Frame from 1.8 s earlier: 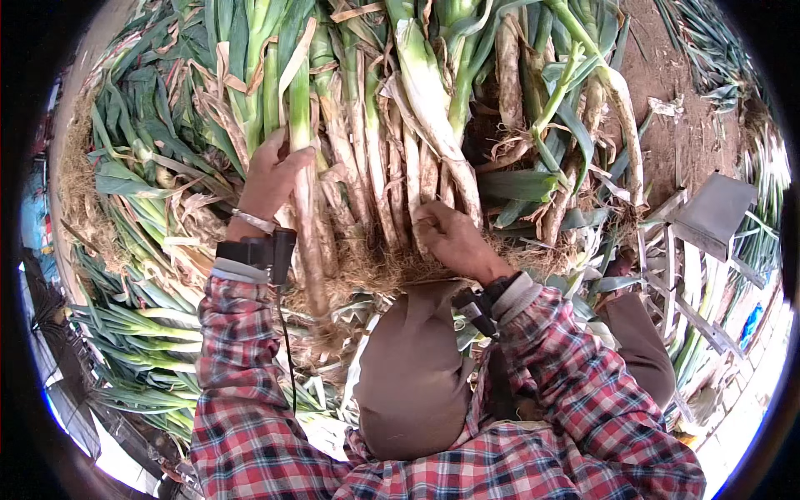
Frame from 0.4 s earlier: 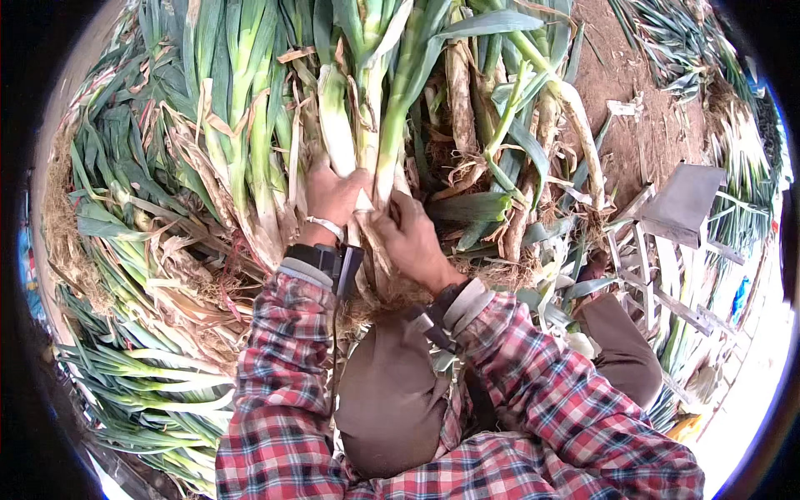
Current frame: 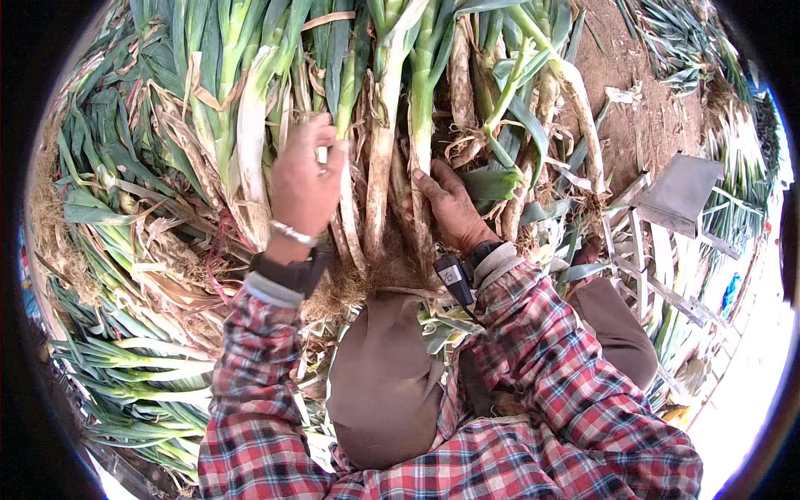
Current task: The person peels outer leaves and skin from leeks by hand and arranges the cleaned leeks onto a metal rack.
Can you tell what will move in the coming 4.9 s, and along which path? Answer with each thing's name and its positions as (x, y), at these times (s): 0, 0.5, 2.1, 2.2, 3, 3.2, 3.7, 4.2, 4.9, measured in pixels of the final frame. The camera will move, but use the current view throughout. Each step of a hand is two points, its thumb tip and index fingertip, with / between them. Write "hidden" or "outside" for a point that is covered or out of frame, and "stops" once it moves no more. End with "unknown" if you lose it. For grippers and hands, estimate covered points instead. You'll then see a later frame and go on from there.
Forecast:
thick leek with fanned leaves: (382, 131) (358, 69) (671, 471) (672, 469) (650, 424) (620, 404) (598, 415) (666, 436) (636, 381)
left hand: (335, 141)/(313, 111) (361, 89)/(374, 60) unknown
right hand: (414, 171)/(411, 167) (388, 259)/(381, 205) (625, 493)/(667, 470) (624, 489)/(664, 466) (594, 439)/(629, 424) (568, 437)/(596, 427) (527, 434)/(528, 423) (560, 457)/(584, 429) (574, 466)/(577, 439)

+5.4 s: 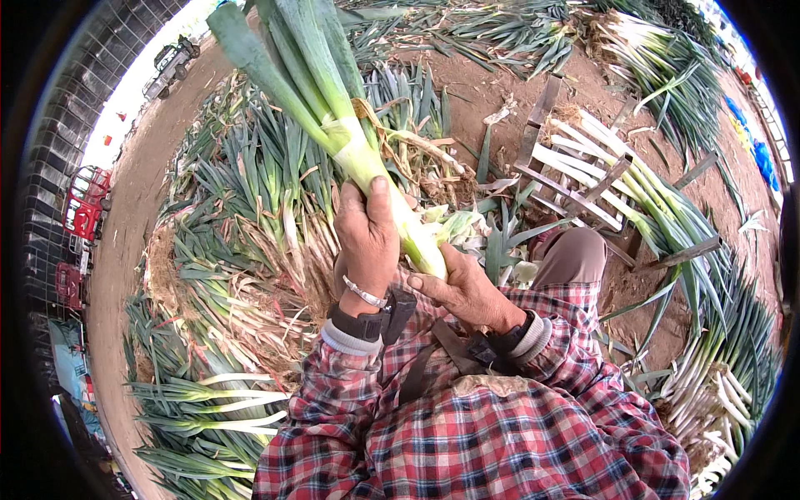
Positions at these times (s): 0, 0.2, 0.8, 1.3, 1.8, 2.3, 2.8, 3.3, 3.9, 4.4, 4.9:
thick leek with fanned leaves: (369, 172) (367, 169) (363, 200) (356, 214) (361, 211) (372, 204) (346, 213) (302, 190) (248, 222) (188, 231) (224, 204)
left hand: (376, 182)/(383, 181) (334, 166)/(368, 159) (331, 147)/(361, 136) (324, 170)/(342, 146) (317, 150)/(347, 139) (339, 144)/(351, 139) (301, 144)/(315, 150) (245, 99)/(259, 109) (125, 146)/(139, 162) (39, 221)/(82, 150) (124, 144)/(163, 108)
right hand: (412, 279)/(417, 254) (412, 276)/(418, 255) (363, 197)/(370, 166) (370, 197)/(361, 176) (414, 211)/(416, 193) (412, 275)/(414, 259) (446, 285)/(451, 272) (379, 257)/(358, 229) (547, 319)/(535, 312) (318, 286)/(315, 223) (332, 252)/(338, 228)

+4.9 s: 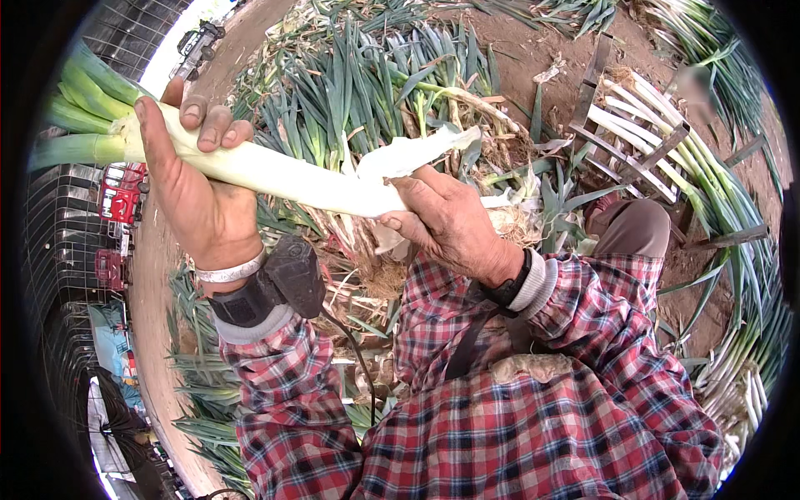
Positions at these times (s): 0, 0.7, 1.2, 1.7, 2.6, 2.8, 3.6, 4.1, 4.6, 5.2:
thick leek with fanned leaves: (262, 169) (292, 223) (251, 222) (294, 214) (293, 226) (273, 223) (296, 262) (297, 255) (295, 254) (318, 257)
left hand: (141, 120)/(183, 76) (178, 189)/(197, 183) (118, 242)/(144, 219) (190, 180)/(215, 185) (174, 188)/(187, 207) (145, 201)/(160, 222) (196, 236)/(210, 230) (200, 225)/(214, 225) (204, 219)/(218, 220) (198, 247)/(213, 241)
right hand: (388, 215)/(394, 189) (443, 175)/(438, 194) (450, 214)/(452, 174) (398, 214)/(413, 210) (514, 262)/(520, 240) (542, 266)/(543, 245) (447, 262)/(445, 247) (436, 262)/(438, 249) (438, 254)/(437, 238) (495, 190)/(494, 196)

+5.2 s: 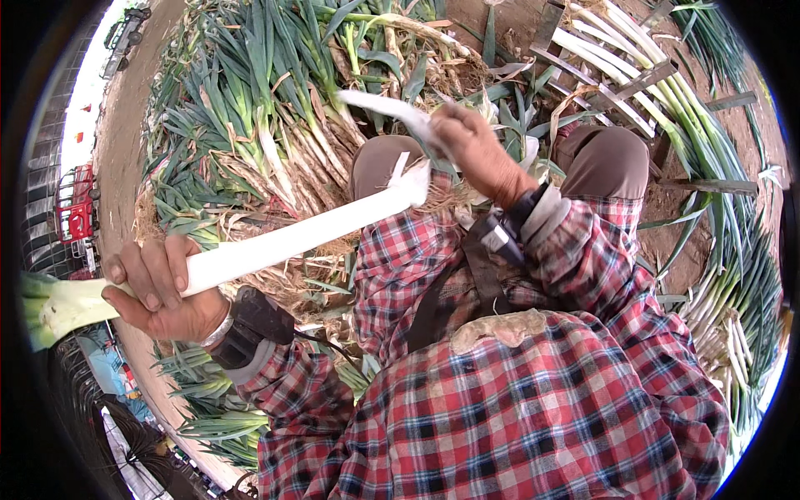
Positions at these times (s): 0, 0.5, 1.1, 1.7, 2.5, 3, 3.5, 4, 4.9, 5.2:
thick leek with fanned leaves: (231, 260) (237, 246) (226, 253) (224, 249) (159, 140) outside (674, 8) (482, 34) (771, 186) (772, 241)
left hand: (106, 301)/(118, 285) (107, 261)/(117, 252) (116, 321)/(118, 315) (118, 324)/(125, 299) (144, 96)/(154, 101) unknown
right hand: (441, 126)/(440, 133) (433, 209)/(431, 189) (445, 173)/(451, 137) (456, 158)/(474, 141) (538, 161)/(558, 101) (559, 241)/(568, 213) (585, 303)/(591, 281) (568, 314)/(581, 282) (571, 337)/(573, 318) (597, 330)/(592, 301)

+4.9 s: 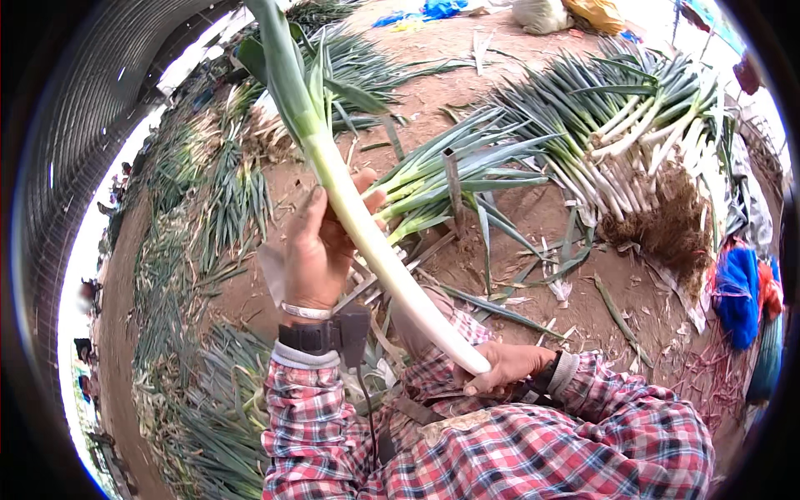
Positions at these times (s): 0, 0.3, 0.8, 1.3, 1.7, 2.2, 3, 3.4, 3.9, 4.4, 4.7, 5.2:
thick leek with fanned leaves: (350, 206) (407, 181) (385, 163) (556, 99) (689, 91) (644, 110) hidden hidden hidden hidden hidden hidden
leek with long curling leaves: hidden hidden hidden hidden hidden hidden (289, 436) (299, 429) (287, 437) (278, 440) (273, 418) (253, 408)
slender leek: hidden hidden hidden hidden hidden hidden (264, 457) (318, 463) (302, 482) (308, 483) (308, 483) hidden
left hand: (308, 191)/(338, 169) (403, 173)/(407, 157) (400, 180)/(395, 150) (562, 176)/(555, 125) (412, 217)/(408, 197) (356, 351)/(351, 343) (277, 484)/(279, 481) (342, 460)/(339, 458) (322, 475)/(318, 472) (284, 456)/(299, 453) (274, 416)/(282, 410) (210, 430)/(206, 400)
right hand: (467, 386)/(462, 377) (466, 364)/(455, 359) (450, 340)/(436, 328) (523, 274)/(524, 258) (651, 130)/(663, 137) (511, 286)/(515, 287) (316, 431)/(320, 427) (321, 435)/(322, 430) (309, 442)/(295, 430) (302, 437)/(306, 427) (324, 403)/(319, 390) (331, 406)/(308, 385)

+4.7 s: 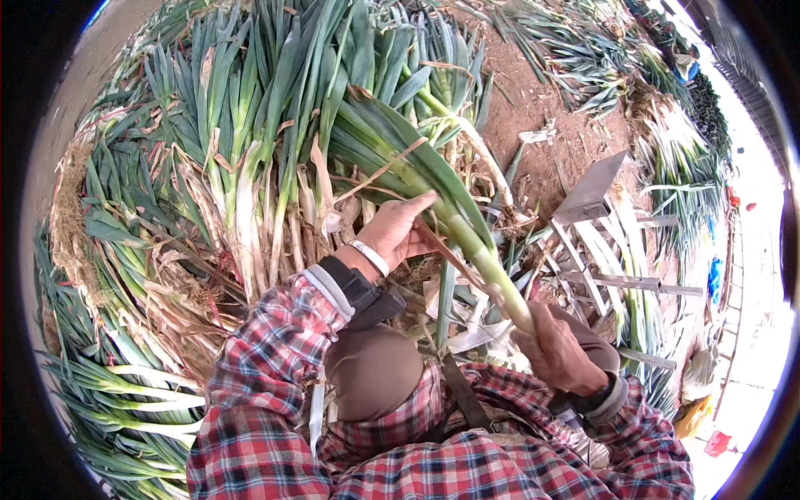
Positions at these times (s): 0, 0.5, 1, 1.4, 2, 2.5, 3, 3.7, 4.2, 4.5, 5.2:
leek with long curling leaves: (462, 234) (617, 379) (557, 359) (532, 326) (476, 336) (513, 339) (538, 357) (638, 343) (596, 331) (539, 297) (373, 347)
left hand: (433, 195)/(441, 203) (651, 390)/(653, 271) (621, 353)/(613, 309) (594, 297)/(579, 275) unknown
right hand: (517, 335)/(522, 310) (585, 440)/(601, 396) (600, 411)/(593, 373) (535, 390)/(535, 365) (507, 416)/(530, 350) (538, 387)/(539, 379) (554, 387)/(547, 384) (568, 428)/(582, 403) (566, 388)/(559, 382) (586, 338)/(570, 339) (519, 392)/(522, 382)

